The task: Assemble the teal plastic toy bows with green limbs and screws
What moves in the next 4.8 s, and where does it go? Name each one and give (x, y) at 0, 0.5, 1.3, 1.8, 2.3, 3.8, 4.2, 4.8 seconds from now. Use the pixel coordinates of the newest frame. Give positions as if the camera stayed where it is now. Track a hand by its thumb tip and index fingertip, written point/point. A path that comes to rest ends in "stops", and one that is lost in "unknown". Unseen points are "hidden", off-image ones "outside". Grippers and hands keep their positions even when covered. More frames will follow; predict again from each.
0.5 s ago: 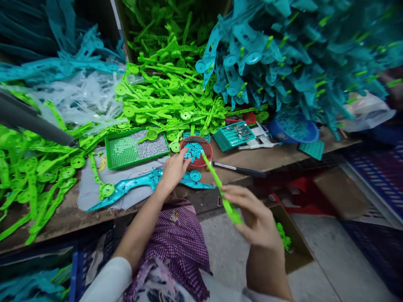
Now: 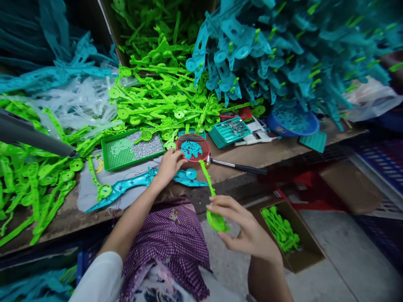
green plastic bow limb: (213, 200) (199, 190) (193, 172) (198, 164) (195, 168) stops
red basket of small teal parts: (192, 149) (200, 141) (193, 140) (188, 136) (184, 139) (184, 145) stops
left hand: (185, 160)/(184, 157) (192, 156)/(191, 150) (190, 148)/(189, 144) (181, 147)/(179, 143) (175, 156)/(177, 145) (188, 173)/(188, 174) stops
right hand: (218, 233)/(207, 211) (201, 215)/(186, 202) (194, 188)/(183, 176) (195, 178)/(190, 164) (195, 179)/(187, 168) (211, 187)/(207, 193) (213, 180)/(215, 183) (221, 166)/(227, 168)

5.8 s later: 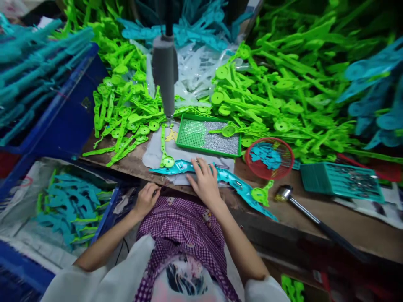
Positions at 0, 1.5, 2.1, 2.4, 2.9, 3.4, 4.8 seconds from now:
left hand: (158, 189)/(158, 189) (163, 157)/(163, 151) (166, 164)/(168, 159) (166, 165)/(168, 159) (166, 165)/(168, 159) (166, 164)/(168, 160) (154, 153)/(159, 146)
right hand: (188, 174)/(190, 160) (164, 156)/(169, 160) (163, 140)/(163, 142) (165, 141)/(167, 144) (165, 141)/(167, 142) (165, 142)/(167, 140) (161, 152)/(163, 152)

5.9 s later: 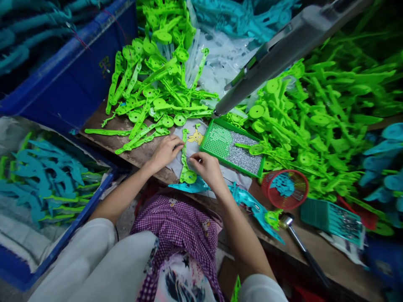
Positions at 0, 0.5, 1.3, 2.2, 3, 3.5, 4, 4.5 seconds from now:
left hand: (182, 146)/(185, 146) (184, 147)/(185, 146) (184, 148)/(185, 146) (181, 147)/(185, 146) (180, 149)/(185, 149) (181, 149)/(186, 151) (188, 160)/(188, 152) (188, 160)/(185, 158)
right hand: (190, 159)/(188, 160) (189, 160)/(187, 161) (186, 160)/(189, 162) (185, 161)/(187, 164) (185, 161)/(189, 163) (187, 171)/(184, 167) (189, 171)/(187, 169) (192, 176)/(188, 170)

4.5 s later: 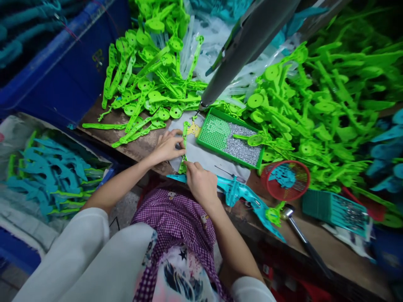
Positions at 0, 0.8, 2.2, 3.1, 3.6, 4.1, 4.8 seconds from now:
left hand: (184, 152)/(181, 150) (184, 153)/(182, 151) (179, 169)/(189, 168) stops
right hand: (188, 168)/(184, 163) (193, 172)/(189, 165) (202, 178)/(201, 176) (212, 178)/(205, 174) (218, 180)/(208, 175) (222, 180)/(217, 178) (223, 182)/(216, 177)

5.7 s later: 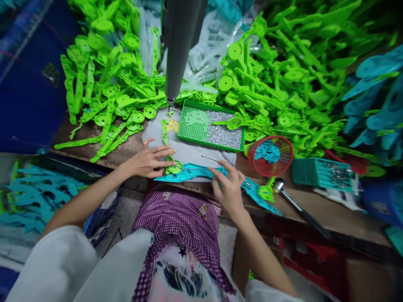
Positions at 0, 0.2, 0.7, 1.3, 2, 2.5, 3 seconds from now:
left hand: (163, 169)/(174, 165) (158, 154)/(167, 149) (154, 145)/(164, 145) (151, 144)/(163, 142) (155, 147)/(165, 140) (155, 146)/(165, 142) (161, 157)/(168, 156)
right hand: (215, 175)/(208, 168) (209, 170)/(205, 160) (184, 144)/(178, 140) (176, 163)/(171, 158) (165, 152)/(166, 152) stops

